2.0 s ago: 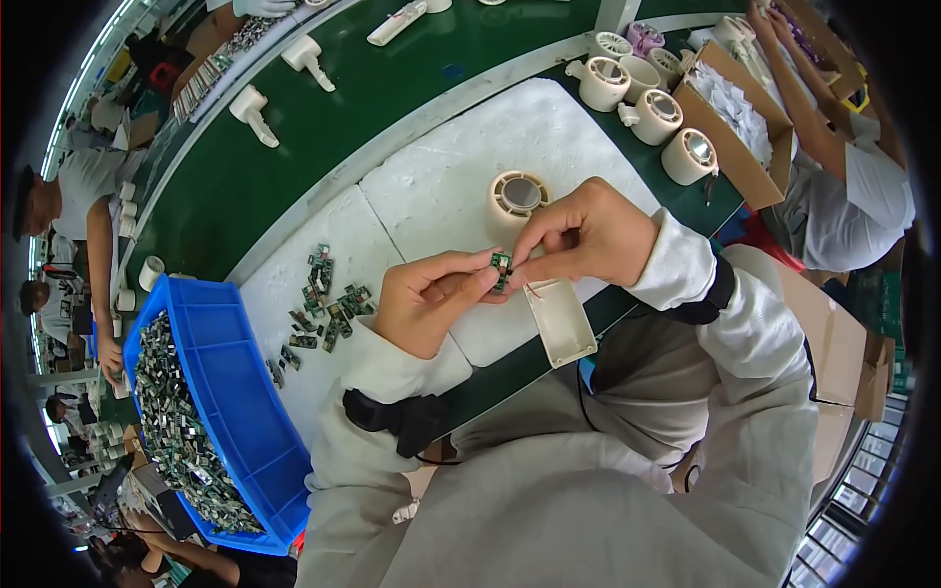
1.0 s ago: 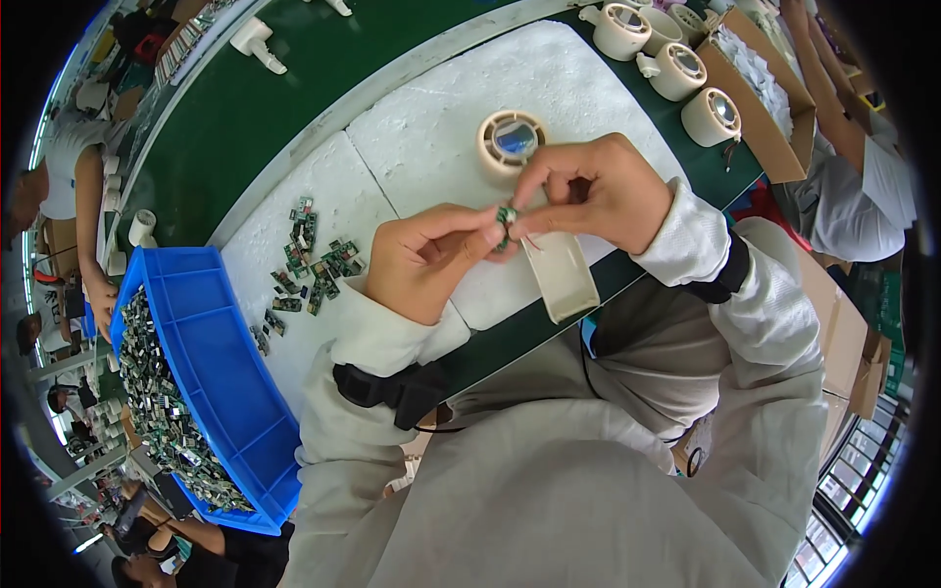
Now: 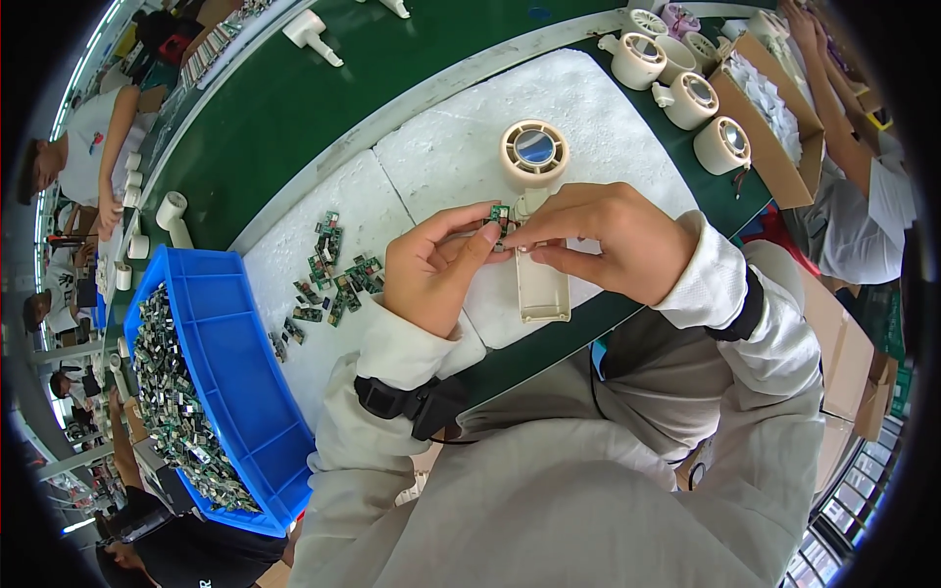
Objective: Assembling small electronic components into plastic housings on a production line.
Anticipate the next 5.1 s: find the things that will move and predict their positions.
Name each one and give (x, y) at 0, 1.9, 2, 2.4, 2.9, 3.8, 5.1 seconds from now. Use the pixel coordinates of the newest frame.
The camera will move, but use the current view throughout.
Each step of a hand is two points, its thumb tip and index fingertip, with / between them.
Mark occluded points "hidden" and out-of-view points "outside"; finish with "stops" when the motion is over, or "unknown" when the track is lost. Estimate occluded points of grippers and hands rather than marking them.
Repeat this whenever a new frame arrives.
cream handheld fan housing: (537, 210) (530, 209) (530, 209) (497, 189) outside outside hidden
small green circuit board: (500, 225) (503, 207) (503, 205) (480, 195) hidden hidden hidden
cream handheld fan housing: (394, 6) (394, 6) (394, 6) (394, 6) (394, 6) (534, 191) (533, 189)
small green circuit board: hidden hidden hidden hidden hidden (461, 203) (488, 223)
left hand: (492, 233)/(494, 208) (488, 233)/(495, 199) (488, 233)/(494, 199) (420, 215)/(408, 184) (363, 223)/(356, 202) (438, 194)/(444, 177) (480, 224)/(476, 200)
right hand: (542, 259)/(519, 243) (520, 221)/(522, 214) (517, 224)/(520, 211) (503, 268)/(494, 164) outside (550, 289)/(547, 274) (525, 215)/(519, 197)

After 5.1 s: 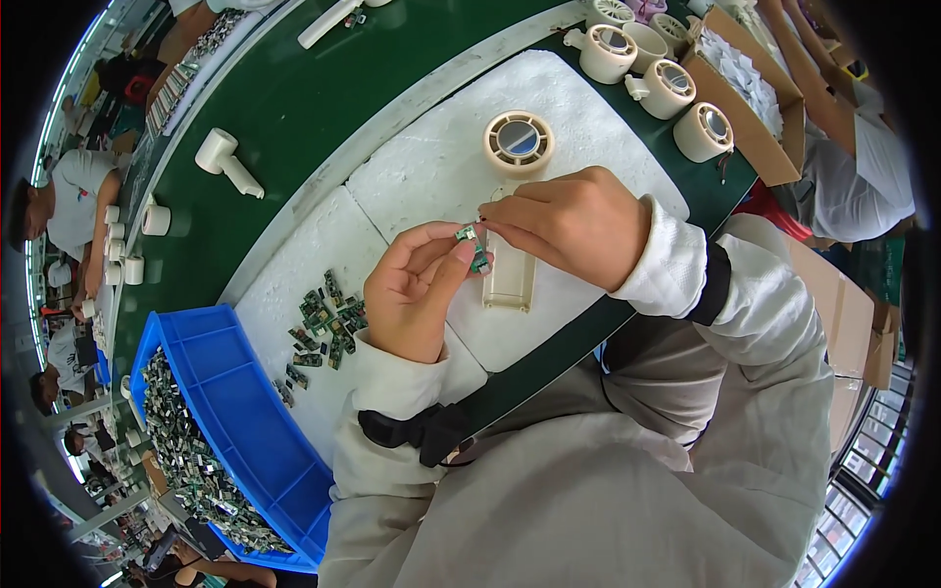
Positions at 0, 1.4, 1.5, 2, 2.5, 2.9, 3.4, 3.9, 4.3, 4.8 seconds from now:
cream handheld fan housing: (513, 206) (518, 239) (518, 239) (512, 240) (532, 259) (523, 245) (506, 244) (527, 237) stops
small green circuit board: (472, 247) (475, 239) (475, 238) (475, 236) (490, 259) (487, 252) (464, 240) (483, 244) (489, 242) (489, 249)
left hand: (463, 250)/(457, 224) (472, 255)/(461, 220) (471, 257)/(458, 220) (472, 260)/(460, 223) (474, 276)/(478, 241) (476, 279)/(480, 246) (454, 256)/(455, 221) (477, 260)/(475, 222) (479, 261)/(481, 227) (480, 264)/(482, 229)
right hand: (508, 233)/(499, 216) (510, 238)/(504, 220) (509, 238)/(504, 220) (508, 238)/(503, 220) (518, 265)/(505, 232) (510, 260)/(496, 225) (503, 248)/(484, 236) (528, 254)/(515, 243) (534, 243)/(525, 229) (532, 240)/(521, 225)

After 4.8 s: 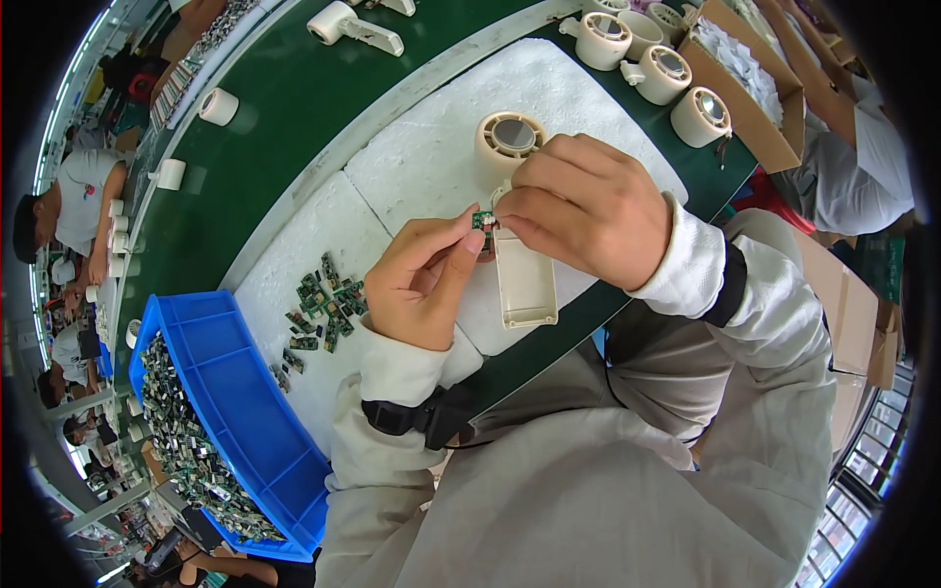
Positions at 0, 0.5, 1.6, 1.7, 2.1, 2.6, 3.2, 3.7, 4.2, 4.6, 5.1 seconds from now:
cream handheld fan housing: (519, 218) (500, 221) (343, 17) stops
small green circuit board: (484, 228) (462, 203) hidden hidden hidden hidden hidden hidden hidden hidden hidden
cream handheld fan housing: (353, 28) (353, 28) (409, 5) (411, 5) (499, 165) (519, 213) (514, 197) stops
small green circuit board: hidden hidden hidden hidden hidden (460, 199) (541, 298) (550, 320) (552, 320) (550, 316) (473, 212)
left hand: (476, 243)/(477, 208) (455, 232)/(454, 196) (384, 292)/(382, 260) (379, 290)/(379, 260) (418, 241)/(413, 216) (447, 198)/(444, 176) (536, 314)/(551, 291) (540, 339)/(561, 316) (541, 340)/(563, 317) (539, 332)/(559, 306) (470, 232)/(460, 193)
right hand: (527, 220)/(516, 203) (486, 224)/(485, 207) (437, 24)/outside (440, 24)/outside (559, 207)/(510, 120) (516, 236)/(499, 209) (534, 226)/(496, 203) (519, 233)/(494, 218) (515, 227)/(503, 206) (505, 215)/(503, 194) (517, 218)/(508, 202)

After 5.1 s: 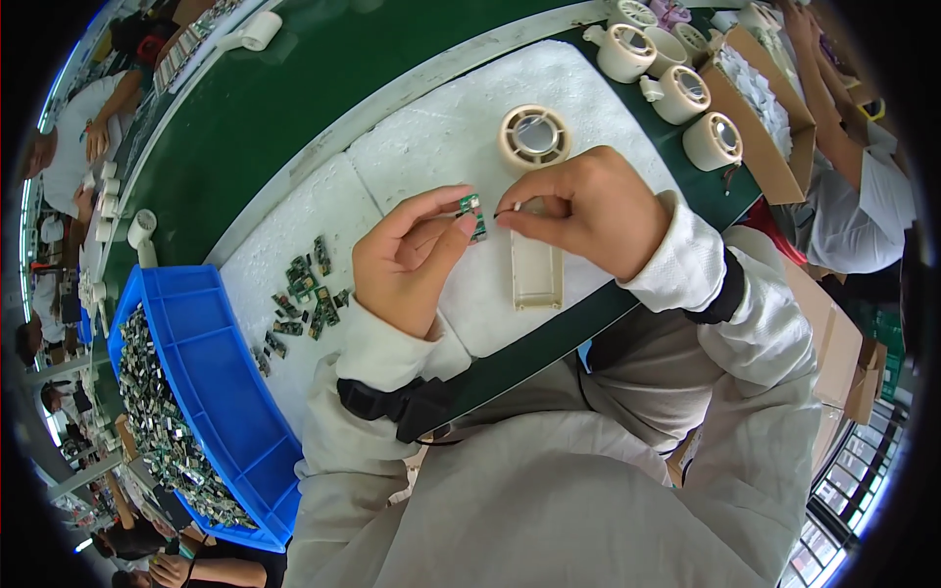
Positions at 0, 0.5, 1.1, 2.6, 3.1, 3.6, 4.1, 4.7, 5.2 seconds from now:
cream handheld fan housing: (535, 203) (535, 203) (535, 203) (547, 249) (518, 230) (516, 224) (519, 227) (522, 225) (496, 224)
small green circuit board: (472, 215) (437, 234) (484, 227) (520, 258) (483, 223) (486, 220) (491, 219) (491, 223) (465, 204)
left hand: (467, 235)/(460, 194) (442, 247)/(434, 210) (471, 241)/(469, 209) (500, 273)/(513, 246) (472, 235)/(477, 203) (475, 236)/(481, 206) (476, 239)/(482, 209) (475, 248)/(481, 217) (456, 231)/(455, 196)
right hand: (516, 225)/(509, 208) (480, 253)/(477, 237) (514, 247)/(511, 227) (541, 268)/(545, 249) (514, 227)/(516, 212) (525, 229)/(517, 208) (524, 225)/(518, 210) (517, 237)/(516, 225) (493, 297)/(478, 213)

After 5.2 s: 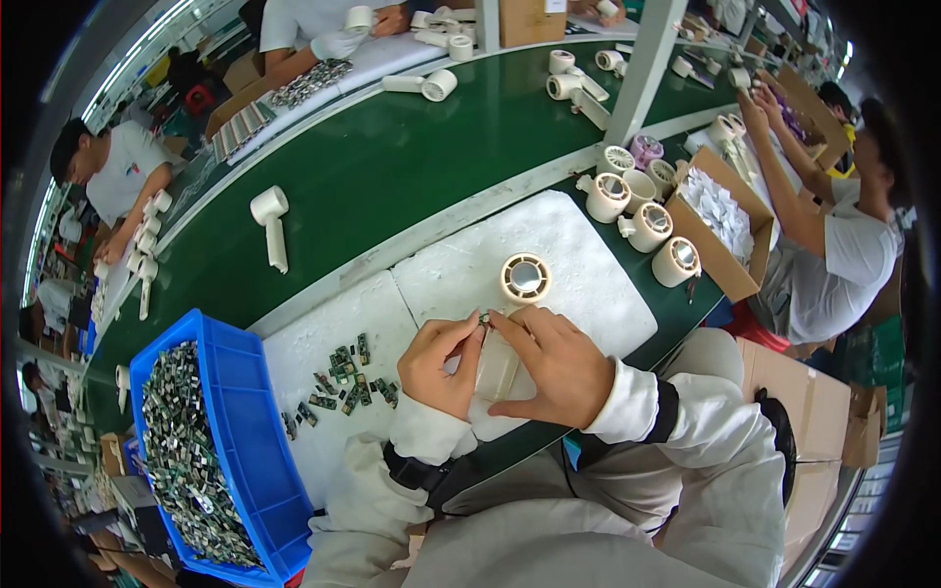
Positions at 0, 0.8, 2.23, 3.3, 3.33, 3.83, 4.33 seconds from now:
cream handheld fan housing: (509, 332) (486, 85) hidden hidden hidden hidden hidden
cream handheld fan housing: (272, 223) (272, 223) (520, 317) (526, 318) (526, 318) (526, 318) (536, 334)
small green circuit board: hidden hidden (466, 310) (505, 349) (500, 340) stops
left hand: (475, 339)/(476, 312) (384, 343)/(382, 329) (470, 329)/(461, 312) (516, 366)/(514, 346) (503, 359)/(499, 336) unknown
right hand: (501, 391)/(494, 325) (314, 221)/(315, 193) (518, 340)/(504, 313) (526, 323)/(522, 311) (518, 325)/(511, 312) (529, 346)/(517, 332) (527, 345)/(521, 329)

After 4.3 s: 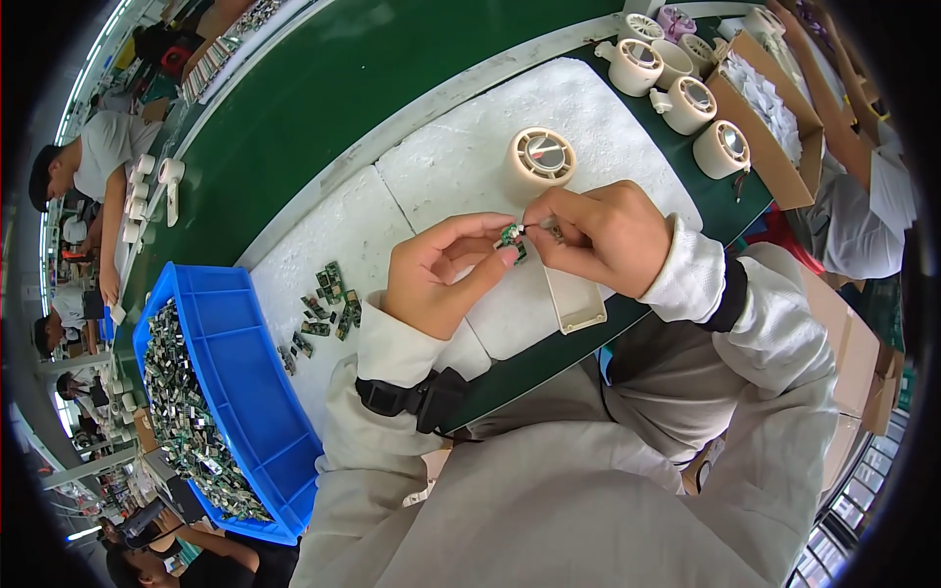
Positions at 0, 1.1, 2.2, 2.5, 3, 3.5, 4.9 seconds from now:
small green circuit board: (512, 240) (498, 246) (493, 234) (496, 228) (505, 233) (513, 235) (491, 221)
left hand: (508, 262)/(508, 223) (501, 263)/(496, 225) (508, 250)/(495, 213) (506, 248)/(504, 212) (506, 253)/(507, 213) (506, 249)/(509, 215) (486, 236)/(489, 208)

